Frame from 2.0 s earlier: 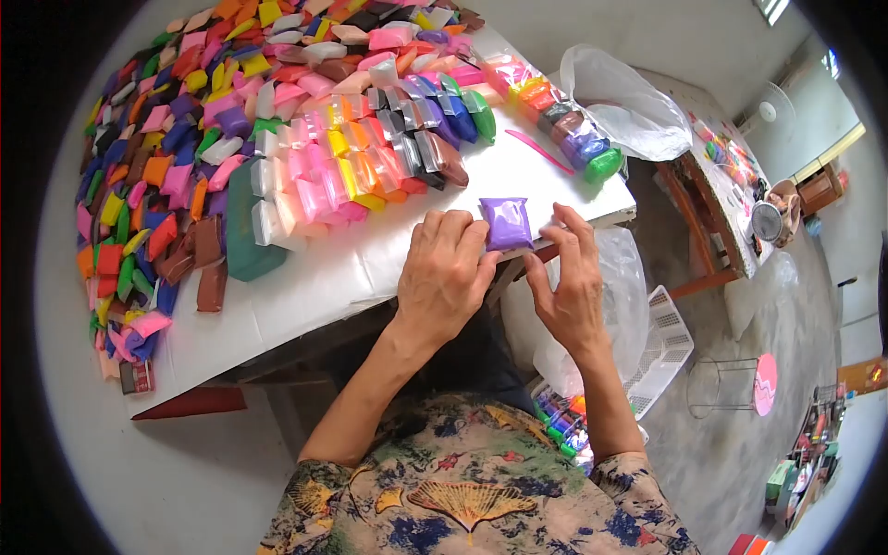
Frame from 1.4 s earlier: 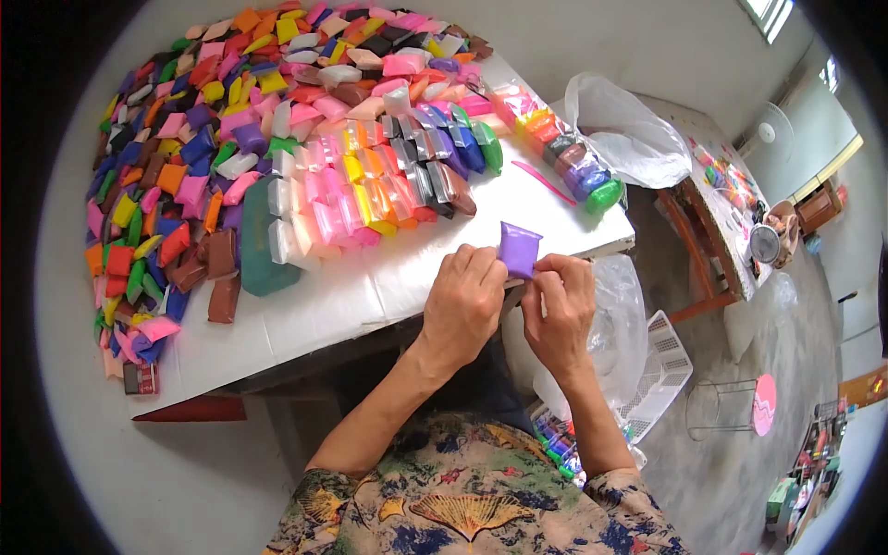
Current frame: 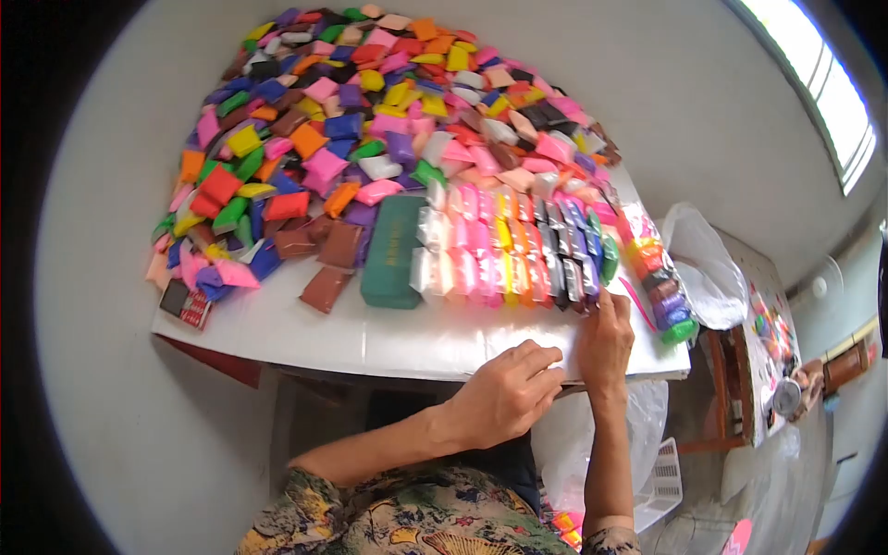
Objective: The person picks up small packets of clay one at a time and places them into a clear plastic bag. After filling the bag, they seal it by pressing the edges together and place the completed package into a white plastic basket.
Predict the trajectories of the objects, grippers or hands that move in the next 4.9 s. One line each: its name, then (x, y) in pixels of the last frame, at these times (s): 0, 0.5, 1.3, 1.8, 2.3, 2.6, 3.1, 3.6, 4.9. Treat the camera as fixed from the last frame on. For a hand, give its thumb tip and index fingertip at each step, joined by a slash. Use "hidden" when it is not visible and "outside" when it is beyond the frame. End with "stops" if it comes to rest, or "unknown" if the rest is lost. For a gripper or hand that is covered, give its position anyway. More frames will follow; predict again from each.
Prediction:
blue clay packet: (343, 126) (343, 126) (343, 126) (343, 126) (343, 126) (343, 126) (353, 104) (584, 356) (603, 353)
left hand: (549, 390)/(560, 373) (394, 134)/(366, 134) (399, 141)/(390, 123) (396, 153)/(398, 135) (389, 154)/(396, 139) (335, 110)/(343, 99) (350, 123)/(341, 99) (590, 378)/(575, 366) (576, 360)/(578, 356)
right hand: (596, 310)/(601, 284) (606, 325)/(612, 306) (607, 327)/(612, 309) (608, 326)/(612, 309) (609, 325)/(611, 310) (607, 327)/(609, 311) (607, 324)/(609, 311) (602, 344)/(601, 327) (598, 383)/(617, 376)

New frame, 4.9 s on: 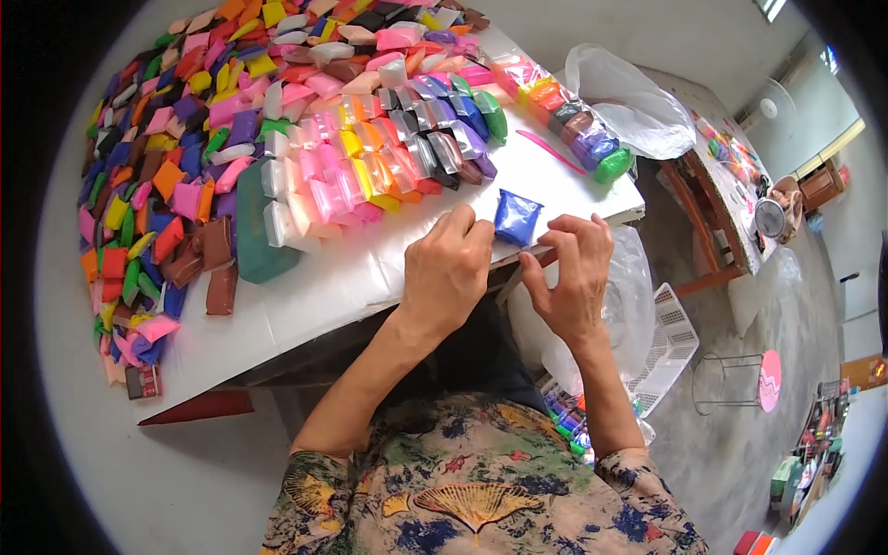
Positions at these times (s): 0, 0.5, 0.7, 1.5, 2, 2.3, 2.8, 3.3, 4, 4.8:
blue clay packet: (516, 219) (517, 218) (527, 214) (501, 145) (491, 139) stops
green clay packet: (128, 226) (128, 226) (128, 226) (128, 226) (128, 226) (128, 226) (156, 224) (220, 221) (457, 220) (470, 223)
left hand: (488, 239)/(486, 233) (492, 263)/(493, 249) (502, 266)/(504, 246) (487, 248)/(489, 218) (481, 276)/(483, 254) (266, 275)/(266, 254) (129, 221)/(122, 220) (210, 239)/(209, 216) (410, 251)/(406, 248) (441, 245)/(436, 238)
right hand: (529, 255)/(546, 239) (532, 253)/(543, 244) (527, 242)/(553, 213) (512, 167)/(509, 137) (511, 163)/(507, 135) (515, 166)/(513, 131) (534, 175)/(536, 159) (534, 183)/(532, 163) (462, 222)/(485, 179) (473, 262)/(496, 219)

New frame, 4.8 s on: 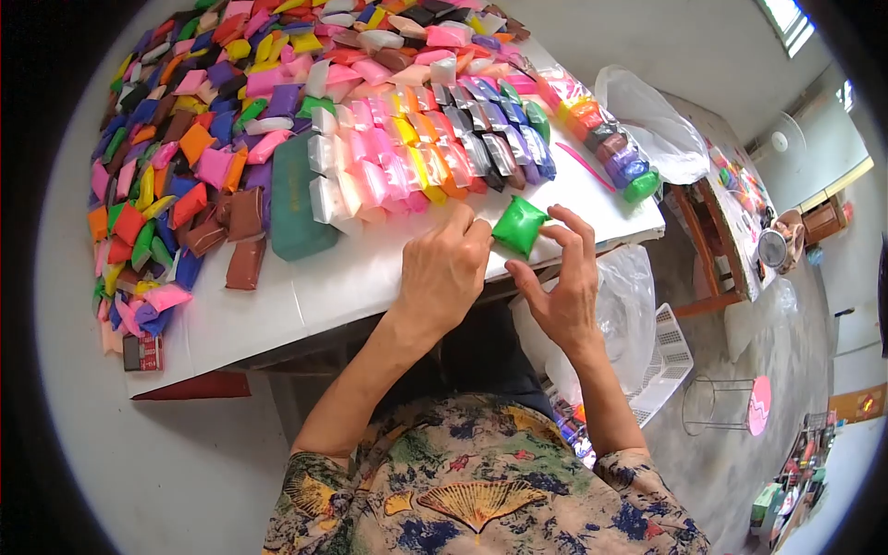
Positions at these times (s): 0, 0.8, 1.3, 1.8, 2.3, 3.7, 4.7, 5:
green clay packet: (519, 225) (537, 225) (555, 236) (588, 174) (550, 147) stops
left hand: (488, 243)/(483, 235) (503, 260)/(507, 244) (554, 260)/(546, 211) (548, 241)/(557, 203) (548, 237)/(556, 229) (549, 236)/(553, 231) stops
right hand: (516, 262)/(544, 223) (546, 259)/(553, 250) (559, 269)/(585, 237) (580, 192)/(594, 162) (563, 173)/(562, 140) (593, 338)/(598, 331) (581, 311)/(584, 309) (589, 359)/(597, 348)

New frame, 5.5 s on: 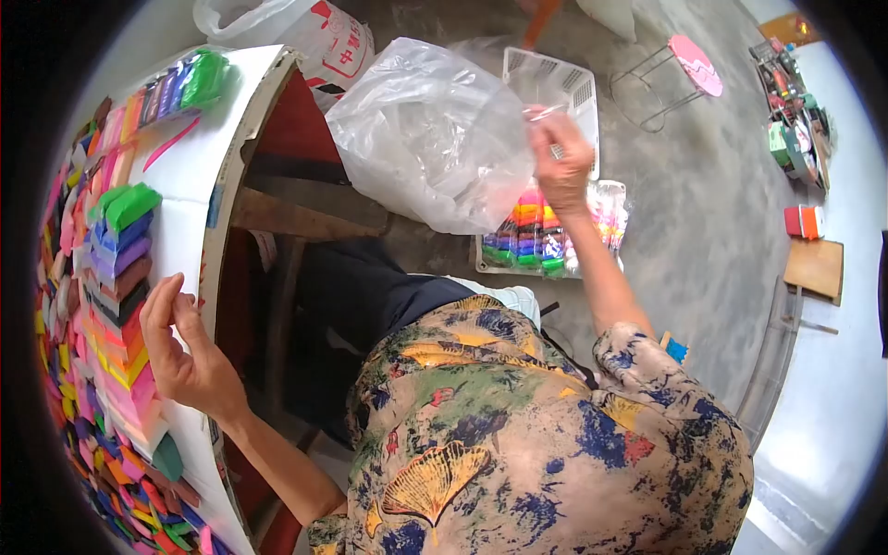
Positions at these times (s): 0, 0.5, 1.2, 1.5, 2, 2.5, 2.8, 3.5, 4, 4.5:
small clear plastic bag: (524, 132) (580, 88) (436, 181) (410, 210) (349, 289) (270, 392) (288, 363) (199, 345) (183, 496) (203, 459)
left hand: (178, 299)/(178, 277) (372, 279)/(349, 223) (327, 310)/(324, 299) (286, 339)/(272, 343) (242, 387)/(222, 406) (190, 453)/(173, 461) (283, 435)/(202, 447) (221, 440)/(205, 455) (244, 474)/(192, 501) (216, 482)/(196, 481)
right hand: (535, 126)/(526, 116) (577, 109)/(578, 88) (487, 122)/(514, 109) (549, 97)/(465, 87) (674, 128)/(520, 56) (378, 197)/(361, 95) (373, 158)/(288, 11) (244, 277)/(197, 148) unknown

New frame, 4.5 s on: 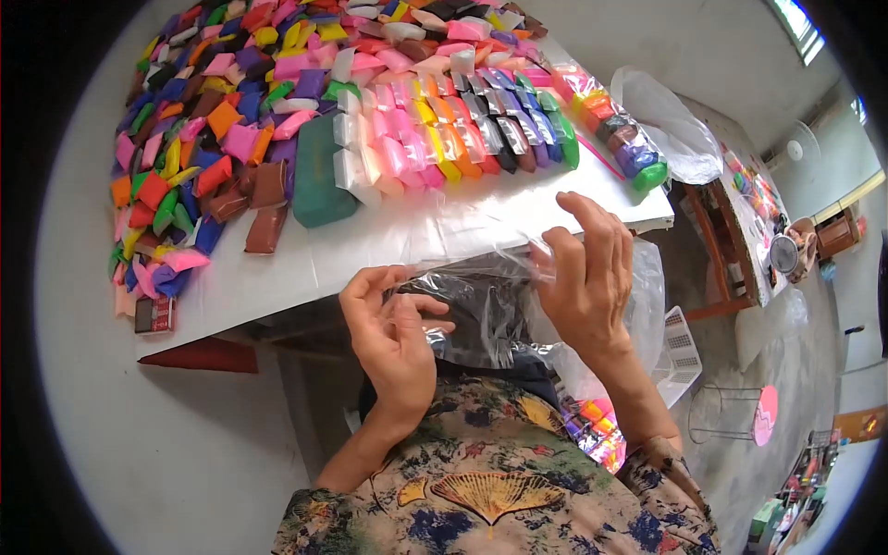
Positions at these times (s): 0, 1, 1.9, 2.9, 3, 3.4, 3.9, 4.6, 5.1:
blue clay packet: (548, 136) (548, 136) (548, 136) (548, 136) (548, 136) (548, 136) (548, 136) (550, 126) (642, 207)
green clay packet: (565, 137) (565, 137) (565, 137) (565, 137) (565, 137) (565, 137) (565, 137) (564, 123) (655, 197)
small clear plastic bag: (472, 284) (470, 262) (460, 274) (449, 271) (453, 266) stops
left hand: (411, 296)/(384, 265) (456, 273)/(429, 225) (419, 252)/(373, 221) (501, 267)/(511, 220) (506, 260)/(521, 216) (523, 244)/(540, 208) (530, 233)/(545, 205) (528, 230)/(546, 197) (528, 226)/(550, 185)
right hand: (540, 242)/(550, 233) (466, 323)/(462, 297) (511, 238)/(541, 211) (508, 241)/(535, 199) (512, 242)/(538, 201) (524, 242)/(540, 205) (575, 137)/(600, 131) (554, 132)/(576, 126) (639, 219)/(673, 194)

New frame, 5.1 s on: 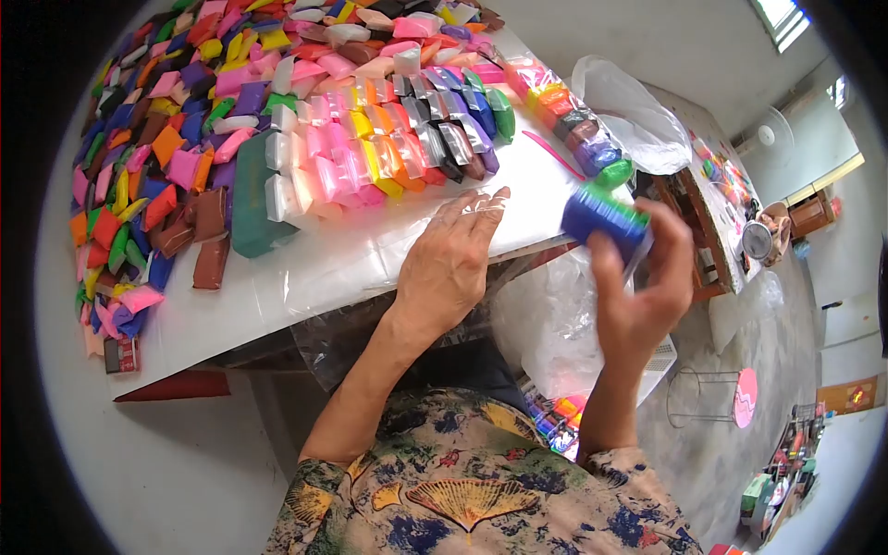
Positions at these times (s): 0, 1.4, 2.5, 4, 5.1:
purple clay packet: (477, 142) (477, 142) (477, 142) (509, 223) (497, 208)
blue clay packet: (599, 222) (514, 208) (509, 197) stops
green clay packet: (616, 207) (534, 202) hidden (525, 194) (525, 194)
brown clay packet: (462, 150) (462, 150) (462, 150) (500, 248) (476, 216)
left hand: (475, 243)/(498, 195) (478, 238)/(494, 207) (483, 245)/(497, 204) (461, 242)/(482, 195) (452, 250)/(453, 211)
right hand: (597, 236)/(637, 205) (518, 235)/(549, 215) (470, 146)/(512, 134) (501, 263)/(532, 237) (535, 208)/(573, 191)

